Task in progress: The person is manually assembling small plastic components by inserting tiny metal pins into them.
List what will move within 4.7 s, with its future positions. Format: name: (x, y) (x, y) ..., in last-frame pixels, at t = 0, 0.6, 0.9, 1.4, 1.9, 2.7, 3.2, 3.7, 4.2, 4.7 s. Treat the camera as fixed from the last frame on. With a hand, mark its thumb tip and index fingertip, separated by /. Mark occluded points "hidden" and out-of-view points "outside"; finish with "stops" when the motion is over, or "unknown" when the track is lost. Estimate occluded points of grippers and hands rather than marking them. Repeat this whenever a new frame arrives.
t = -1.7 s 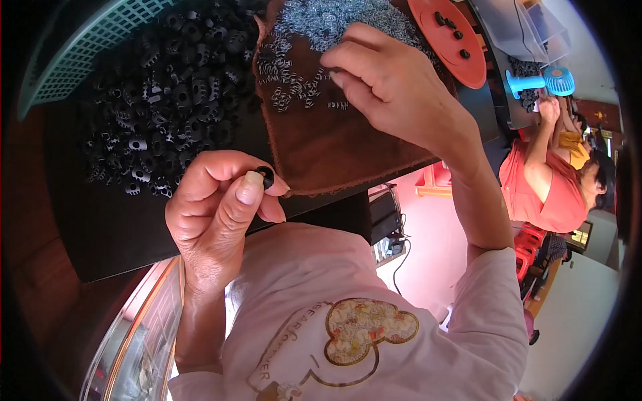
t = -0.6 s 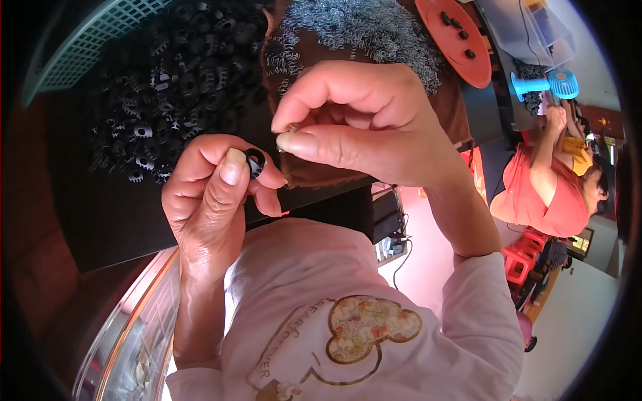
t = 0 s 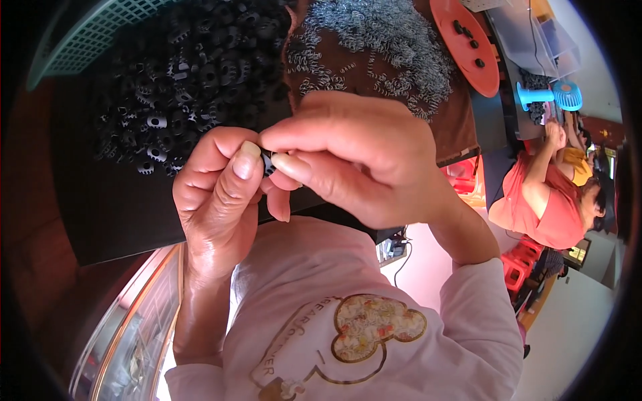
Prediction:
black plastic claw clip half: (267, 162) (278, 163) (292, 195) (297, 186) (290, 182) (272, 165) (277, 163) (281, 168) (281, 170) (283, 165)
black plastic claw clip half: hidden hidden hidden hidden (273, 101) (301, 139) (294, 153) (290, 159) (283, 161) (283, 156)
left hand: (240, 155)/(269, 151) (249, 159)/(281, 150) (275, 191)/(293, 189) (283, 182)/(292, 184) (273, 176)/(291, 181) (239, 153)/(272, 157) (243, 151)/(273, 157) (258, 156)/(279, 164) (259, 159)/(278, 165) (265, 162)/(283, 161)
right hand: (287, 165)/(271, 146) (292, 177)/(276, 155) (321, 146)/(313, 125) (302, 101)/(296, 86) (293, 114)/(299, 101) (310, 148)/(309, 138) (315, 151)/(316, 148) (313, 156)/(318, 156) (304, 165)/(309, 160) (298, 165)/(297, 155)

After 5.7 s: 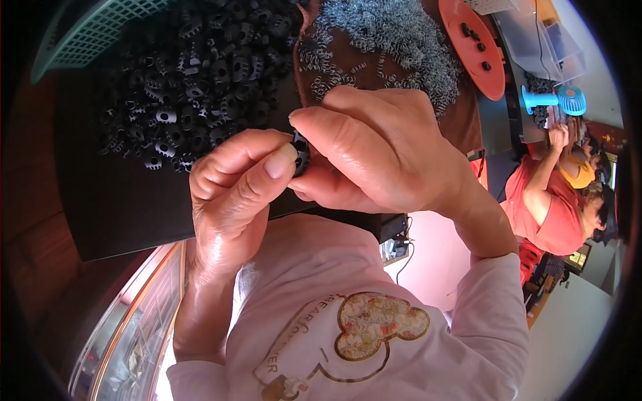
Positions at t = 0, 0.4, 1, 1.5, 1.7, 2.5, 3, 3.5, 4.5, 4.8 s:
black plastic claw clip half: (301, 160) (302, 167) (306, 176) (302, 177) (300, 177) (298, 155) (297, 145) (481, 45) (476, 42) (476, 42)
black plastic claw clip half: (299, 143) (301, 152) (306, 162) (303, 168) (300, 167) (295, 140) (297, 133) (481, 44) hidden hidden
black plastic claw clip half: hidden hidden hidden hidden hidden hidden hidden hidden (282, 61) (295, 72)
left hand: (276, 158)/(290, 145) (283, 163)/(297, 158) (286, 171)/(298, 164) (287, 171)/(298, 168) (284, 170)/(294, 166) (282, 159)/(296, 151) (280, 151)/(302, 143) (281, 161)/(309, 160) (300, 168)/(317, 164) (282, 154)/(304, 148)
right hand: (302, 177)/(300, 118) (303, 166)/(320, 142) (303, 170)/(326, 151) (306, 164)/(326, 155) (301, 163)/(323, 154) (307, 163)/(307, 123) (303, 163)/(322, 131) (473, 54)/(483, 49) (294, 72)/(289, 54) (303, 88)/(295, 58)

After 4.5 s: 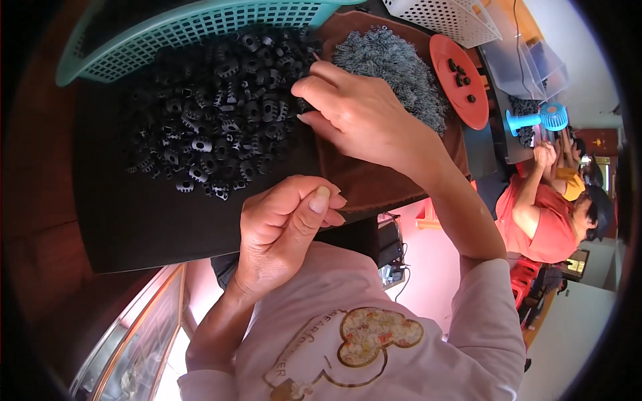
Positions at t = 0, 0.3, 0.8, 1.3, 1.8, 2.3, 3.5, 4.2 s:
black plastic claw clip half: (303, 105) (317, 117) (321, 189) (320, 192) (325, 193) (316, 189) (308, 195) (330, 225)
small metal spring: hidden hidden hidden hidden (361, 114) (365, 122) (305, 187) hidden
left hand: (324, 195)/(334, 193) (310, 184)/(325, 180) (296, 184)/(322, 185) (308, 189)/(318, 195) (318, 192)/(323, 197) (304, 188)/(319, 191) (285, 187)/(309, 185) (321, 220)/(327, 227)
right hand: (312, 115)/(310, 100) (322, 130)/(319, 106) (336, 200)/(316, 187) (413, 120)/(408, 118) (377, 123)/(382, 119) (376, 131)/(381, 124) (330, 201)/(311, 174) (308, 170)/(305, 152)

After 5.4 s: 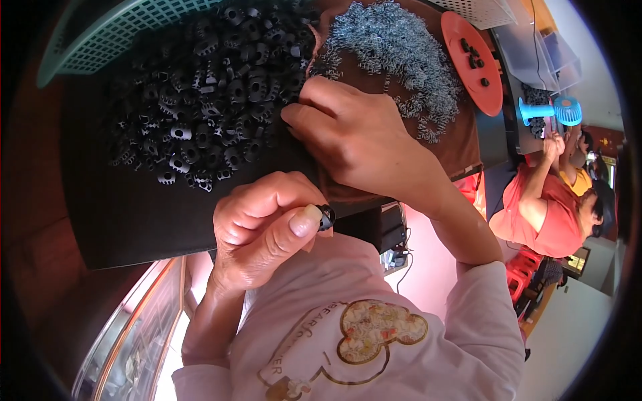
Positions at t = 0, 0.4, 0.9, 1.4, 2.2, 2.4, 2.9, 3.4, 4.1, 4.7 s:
black plastic claw clip half: (325, 217) (317, 212) (315, 191) (322, 182) (318, 194) (319, 199) (322, 195) (323, 190) (328, 181) (331, 189)
black plastic claw clip half: (285, 122) (322, 124) (346, 145) (336, 174) (324, 185) (319, 188) (319, 184) (319, 178) (320, 167) (324, 167)
left hand: (316, 213)/(322, 217) (305, 210)/(315, 216) (291, 187)/(312, 192) (295, 177)/(315, 183) (292, 185)/(311, 192) (296, 190)/(312, 199) (302, 187)/(315, 194) (309, 181)/(316, 190) (313, 178)/(324, 186) (312, 179)/(325, 186)
right hand: (311, 137)/(298, 117) (330, 137)/(322, 120) (349, 161)/(345, 140) (345, 181)/(340, 172) (338, 183)/(341, 182) (335, 187)/(339, 186) (333, 191)/(331, 184) (342, 182)/(348, 183) (333, 182)/(321, 159) (327, 195)/(334, 166)

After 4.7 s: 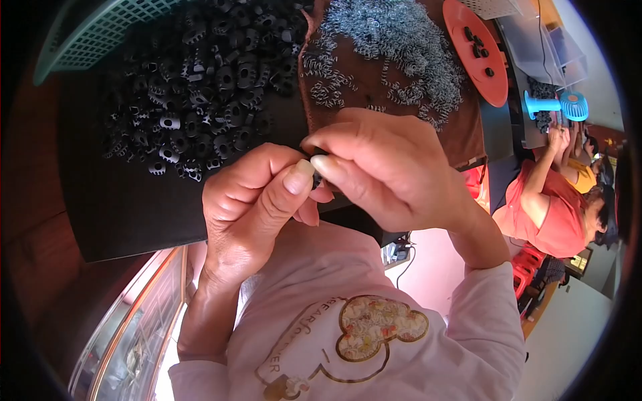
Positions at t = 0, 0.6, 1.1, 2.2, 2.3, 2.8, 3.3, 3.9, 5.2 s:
black plastic claw clip half: (316, 179) (316, 184) (403, 114) (460, 35) stops
black plastic claw clip half: (312, 156) (317, 169) (407, 107) hidden hidden hidden hidden hidden hidden
black plastic claw clip half: hidden hidden hidden (282, 89) (294, 90) (315, 123) (295, 165) (310, 175) (312, 171)
left hand: (298, 170)/(314, 177) (303, 171)/(316, 179) (306, 172)/(323, 179) (311, 179)/(321, 188) (312, 178)/(322, 187) (293, 167)/(313, 169) (263, 153)/(300, 162) (288, 164)/(312, 172) (290, 161)/(313, 170)
right hand: (315, 186)/(323, 155) (309, 192)/(319, 143) (395, 123)/(407, 79) (300, 100)/(311, 92) (307, 105)/(318, 95) (330, 139)/(332, 124) (375, 115)/(364, 93) (371, 95)/(369, 86) (384, 83)/(395, 78)

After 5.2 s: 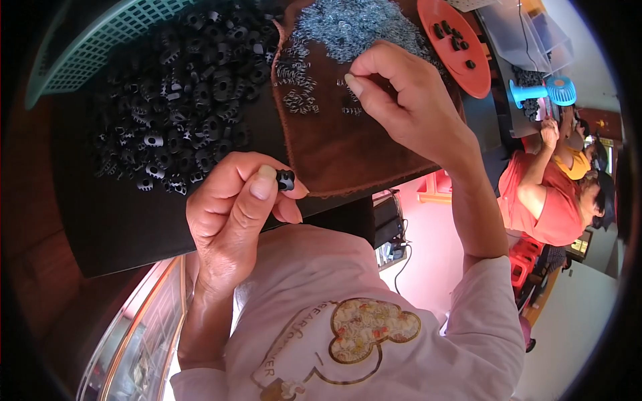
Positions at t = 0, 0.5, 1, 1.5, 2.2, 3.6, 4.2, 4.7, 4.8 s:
black plastic claw clip half: (285, 179) (265, 175) (257, 178) (212, 214) (253, 215) (267, 219) (271, 218) stops
small metal spring: (347, 78) (279, 176) (263, 178) (217, 217) hidden hidden hidden hidden hidden
left hand: (262, 172)/(287, 178) (231, 164)/(271, 165) (226, 165)/(270, 172) (172, 193)/(232, 216) (227, 199)/(263, 216) (246, 202)/(277, 209) (249, 201)/(276, 213) (248, 201)/(279, 210) (247, 200)/(278, 208)
right hand: (356, 85)/(367, 79) (298, 174)/(305, 168) (272, 185)/(291, 169) (285, 141)/(300, 131) (279, 149)/(277, 135) (254, 164)/(258, 150) (283, 136)/(264, 121) (257, 156)/(257, 133) (265, 160)/(259, 135)

